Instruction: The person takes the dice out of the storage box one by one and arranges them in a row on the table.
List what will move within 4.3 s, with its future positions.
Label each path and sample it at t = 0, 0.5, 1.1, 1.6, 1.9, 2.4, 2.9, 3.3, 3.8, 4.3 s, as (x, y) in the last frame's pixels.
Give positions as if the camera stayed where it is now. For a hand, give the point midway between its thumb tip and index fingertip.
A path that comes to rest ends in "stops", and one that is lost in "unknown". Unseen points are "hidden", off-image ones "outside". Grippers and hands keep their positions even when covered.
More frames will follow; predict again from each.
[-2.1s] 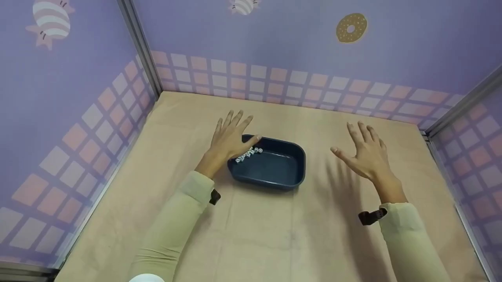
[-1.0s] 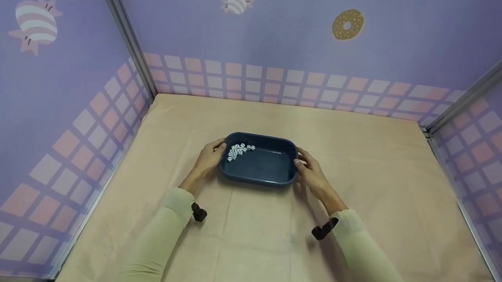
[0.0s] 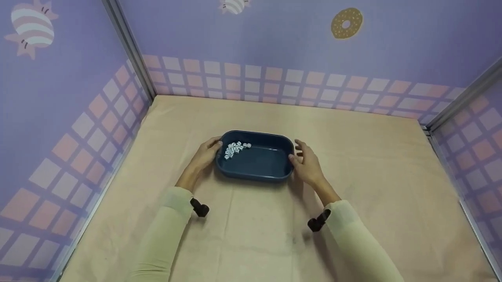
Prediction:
right hand: (289, 143) (260, 140) (251, 136) (244, 143) (244, 147) (246, 151) stops

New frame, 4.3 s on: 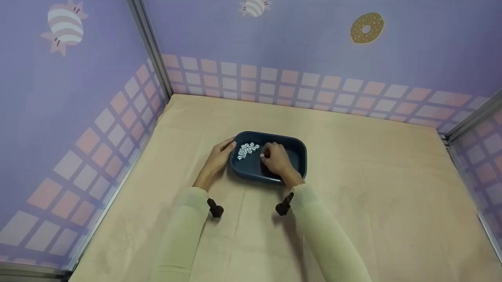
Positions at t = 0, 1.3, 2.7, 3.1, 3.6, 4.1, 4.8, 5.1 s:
small white die: (262, 155) (311, 149) (315, 175) stops
right hand: (260, 152) (308, 147) (312, 172) (311, 171) (316, 161) (287, 139) (257, 139) (255, 142)

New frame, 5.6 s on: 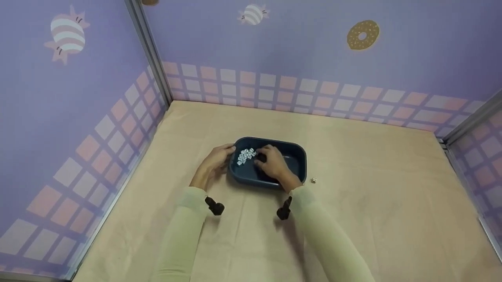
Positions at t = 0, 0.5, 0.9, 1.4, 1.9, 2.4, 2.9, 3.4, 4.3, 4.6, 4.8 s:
small white die: (256, 154) (259, 161) (259, 161) (258, 162) (259, 161) (258, 161) (259, 162) (261, 160) (319, 165) (322, 176) (321, 180)
right hand: (253, 153) (257, 159) (256, 160) (256, 159) (256, 159) (256, 159) (257, 160) (257, 158) (314, 163) (319, 173) (318, 177)

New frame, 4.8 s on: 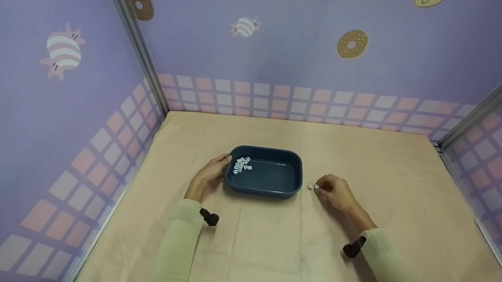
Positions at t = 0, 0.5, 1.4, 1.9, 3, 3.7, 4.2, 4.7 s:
right hand: (314, 184) (311, 185) (307, 185) (307, 185) (281, 157) (248, 160) (246, 167) (248, 169)

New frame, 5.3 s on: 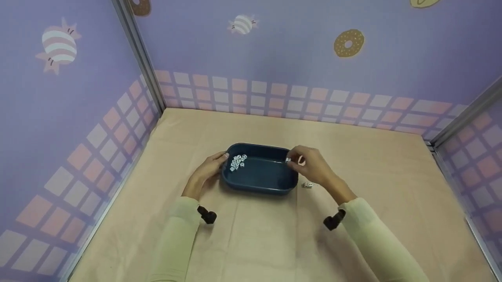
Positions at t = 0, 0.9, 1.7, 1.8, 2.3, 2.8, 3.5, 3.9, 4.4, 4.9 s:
small white die: (288, 160) (315, 184) stops
small white die: (242, 164) (242, 164) (242, 164) (242, 164) (242, 164) (242, 164) (242, 167) (243, 171) (248, 162) (287, 163)
right hand: (284, 159) (311, 182) (309, 174) (308, 169) (263, 158) (243, 156) (240, 165) (242, 169) (246, 160) (284, 162)

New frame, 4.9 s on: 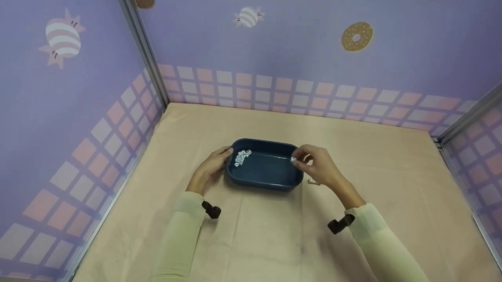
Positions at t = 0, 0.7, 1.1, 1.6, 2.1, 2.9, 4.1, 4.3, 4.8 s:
small white die: (293, 159) (325, 181) stops
right hand: (289, 158) (321, 179) (318, 180) (319, 176) (289, 154) (246, 150) (238, 160) stops

